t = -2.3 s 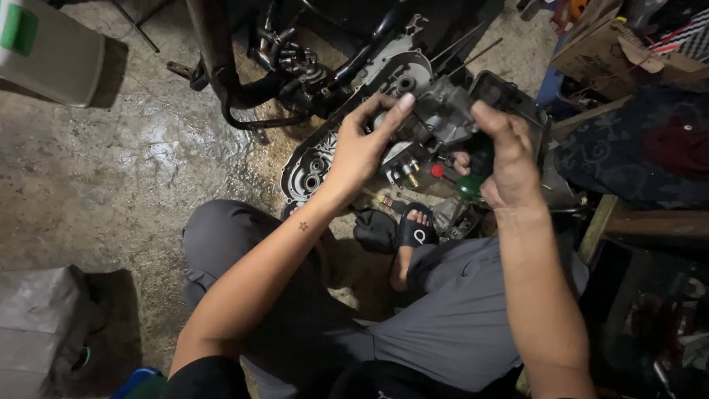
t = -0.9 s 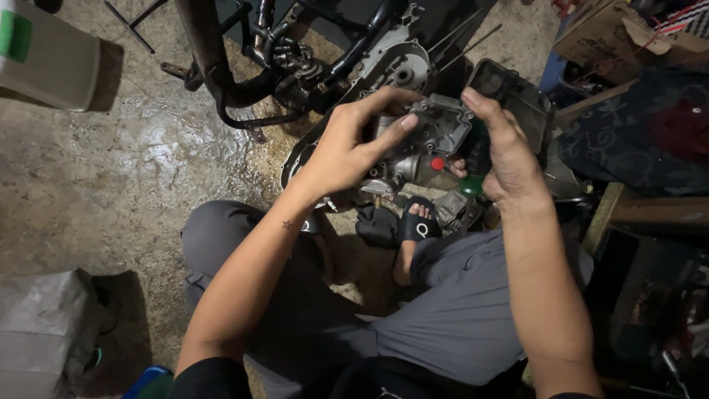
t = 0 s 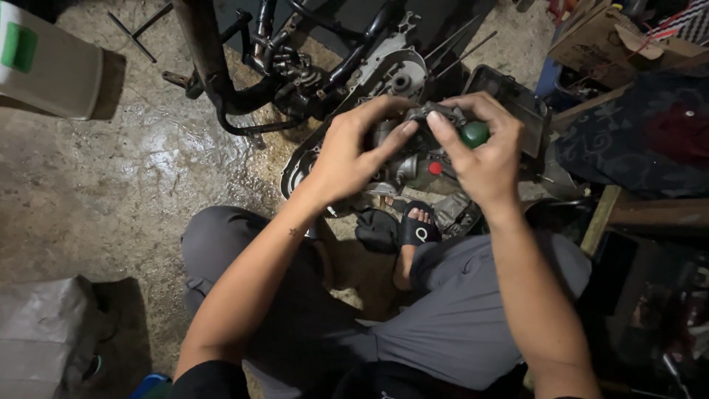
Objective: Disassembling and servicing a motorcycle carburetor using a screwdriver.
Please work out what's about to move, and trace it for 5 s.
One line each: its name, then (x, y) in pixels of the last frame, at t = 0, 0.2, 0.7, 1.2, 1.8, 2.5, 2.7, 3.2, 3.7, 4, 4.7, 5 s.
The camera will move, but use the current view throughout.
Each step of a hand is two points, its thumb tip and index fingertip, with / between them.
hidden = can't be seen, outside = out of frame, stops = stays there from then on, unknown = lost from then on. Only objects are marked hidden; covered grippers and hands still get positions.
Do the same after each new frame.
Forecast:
metal carburetor body: (392, 163) (394, 164) (396, 164) (399, 166) stops
green-handled screwdriver: (474, 134) (479, 133) (478, 130) (480, 131) (476, 134) (475, 133) (476, 133) (476, 134) (480, 135) (475, 135) (480, 136) (470, 153)
right hand: (431, 117)/(440, 111) (436, 112)/(444, 112) (437, 114)/(441, 110) (436, 113)/(443, 115) (430, 119)/(439, 115) (428, 120)/(435, 116) (428, 121)/(435, 116) (423, 123)/(433, 116) (424, 127)/(434, 118) (417, 131)/(430, 117) (424, 128)/(433, 117) (455, 111)/(432, 108)

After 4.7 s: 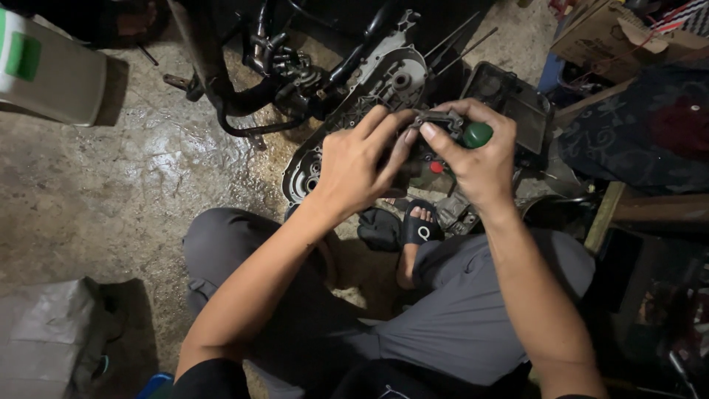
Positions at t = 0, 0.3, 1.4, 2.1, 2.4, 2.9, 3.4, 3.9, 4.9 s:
metal carburetor body: (397, 175) (396, 170) (397, 172) (396, 170) (392, 166) (386, 163) (386, 163) (389, 165) (390, 171)
gray carburetor float bowl: (438, 125) (429, 132) (433, 116) (435, 116) (432, 114) (428, 114) (426, 113) (436, 116) (428, 112)
green-handled screwdriver: (477, 135) (467, 153) (484, 146) (490, 146) (478, 152) (468, 157) (465, 159) (489, 150) (491, 129)
left hand: (409, 135)/(415, 114) (404, 125)/(408, 112) (411, 131)/(414, 111) (402, 124)/(415, 108) (399, 121)/(402, 114) (392, 120)/(402, 113) (391, 122)/(399, 115) (394, 121)/(404, 119) (411, 124)/(417, 111)
right hand: (421, 128)/(429, 117) (451, 110)/(428, 107) (448, 108)/(454, 97) (453, 112)/(456, 97) (440, 117)/(454, 94) (433, 122)/(449, 98) (431, 123)/(446, 98) (453, 112)/(460, 94) (455, 103)/(449, 104)

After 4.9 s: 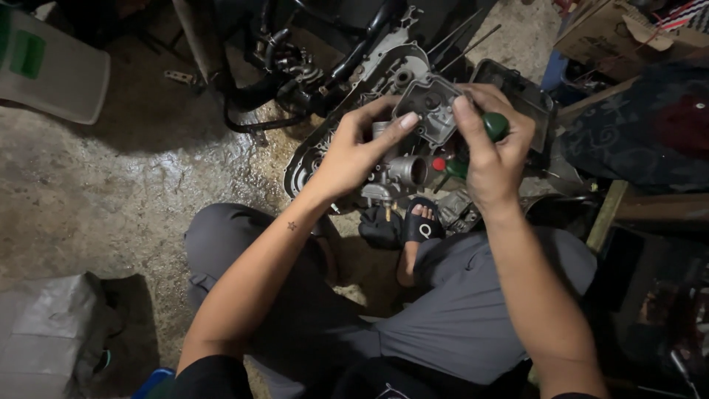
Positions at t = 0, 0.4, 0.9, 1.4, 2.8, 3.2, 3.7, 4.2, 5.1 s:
metal carburetor body: (391, 168) (388, 169) (391, 172) (390, 163) (383, 154) (385, 154) (384, 151) (381, 148) (379, 154)
green-handled screwdriver: (493, 126) (496, 126) (504, 124) (480, 152) (462, 159) (486, 146) (469, 154) (459, 155) (493, 129)
left hand: (413, 122)/(418, 108) (410, 129)/(417, 109) (413, 135)/(414, 109) (402, 123)/(401, 111) (386, 114)/(392, 99) (392, 117)/(397, 101) (389, 110)/(394, 97) (385, 110)/(387, 100) (389, 120)/(392, 113)
right hand: (456, 100)/(450, 101) (458, 96)/(448, 102) (475, 91)/(466, 108) (439, 112)/(456, 91) (427, 122)/(444, 95) (450, 107)/(464, 86) (432, 117)/(450, 92) (424, 118)/(441, 93) (451, 101)/(453, 90)

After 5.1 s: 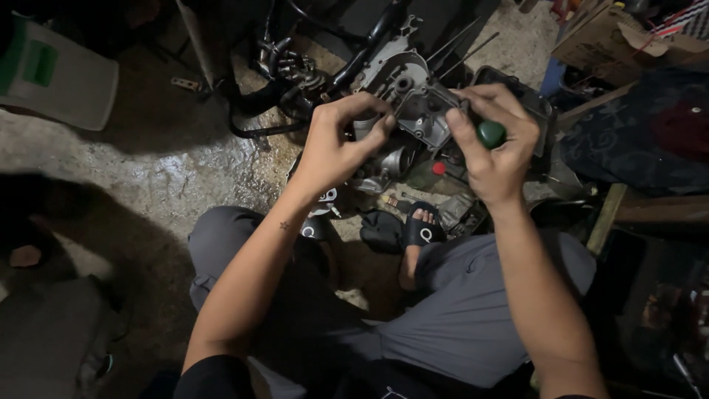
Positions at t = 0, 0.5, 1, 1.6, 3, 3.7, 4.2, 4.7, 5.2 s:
metal carburetor body: (380, 158) (383, 159) (382, 158) (382, 155) (383, 155) (376, 170) (378, 174) (375, 179) (377, 180)
gray carburetor float bowl: (428, 114) (429, 115) (429, 122) (424, 121) (427, 127) (427, 133) (426, 136) stops
green-handled screwdriver: (491, 134) (489, 135) (489, 139) (478, 142) (472, 145) (488, 142) stops
left hand: (390, 125)/(393, 119) (394, 116)/(392, 111) (397, 116)/(396, 109) (391, 113)/(391, 109) (393, 129)/(389, 119) (399, 131)/(404, 110) (398, 137)/(409, 120) (399, 136)/(405, 124) (400, 136)/(405, 126)
right hand: (450, 107)/(452, 97) (449, 109)/(450, 100) (448, 113)/(448, 105) (438, 117)/(443, 105) (431, 127)/(435, 114) (444, 121)/(446, 115) (442, 126)/(442, 120) stops

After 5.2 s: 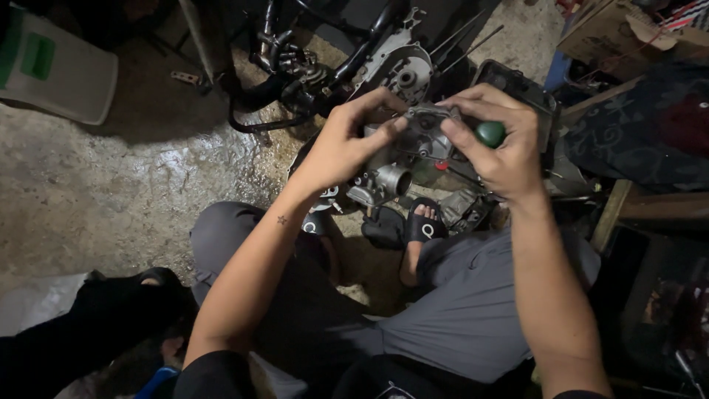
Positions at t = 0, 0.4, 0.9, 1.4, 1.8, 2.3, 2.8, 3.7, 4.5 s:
metal carburetor body: (379, 172) (386, 173) (389, 176) (389, 179) stops
gray carburetor float bowl: (428, 130) (433, 125) (435, 124) (442, 125) (440, 129) (442, 130) (443, 131) (443, 133) (442, 138)
left hand: (402, 127)/(407, 117) (410, 130)/(413, 115) (410, 130)/(413, 117) (415, 132)/(417, 125) (412, 140)/(411, 130) (414, 144)/(414, 129) (416, 146)/(418, 129) (419, 149)/(413, 137) (422, 150)/(414, 137)
right hand: (442, 120)/(442, 111) (444, 115)/(441, 109) (437, 113)/(438, 109) (437, 112)/(448, 111) (433, 116)/(442, 114) (433, 121)/(441, 114) (430, 125)/(443, 120) (430, 133)/(442, 122) (429, 131)/(441, 125)

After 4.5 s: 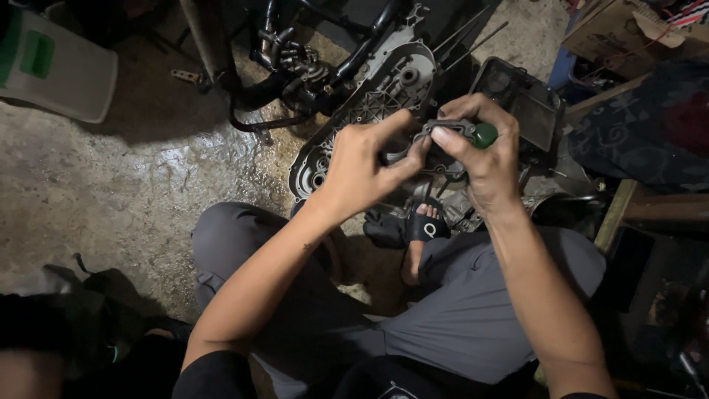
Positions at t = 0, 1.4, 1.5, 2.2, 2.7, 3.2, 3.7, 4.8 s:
metal carburetor body: (395, 183) (403, 173) (401, 173) (401, 173) (402, 177) (391, 175) (391, 169) (387, 182)
green-handled screwdriver: (483, 135) (481, 131) (480, 132) (487, 134) (493, 146) (486, 146) (477, 145) (490, 137)
left hand: (426, 151)/(418, 138) (421, 147)/(416, 135) (421, 145)/(415, 134) (421, 148)/(422, 125) (418, 136)/(432, 112) (412, 139)/(420, 121) (406, 144)/(400, 132) (411, 143)/(400, 140)
right hand: (433, 131)/(445, 125) (422, 132)/(441, 127) (422, 132)/(438, 126) (429, 129)/(451, 122) (434, 119)/(466, 119) (430, 126)/(461, 122) stops

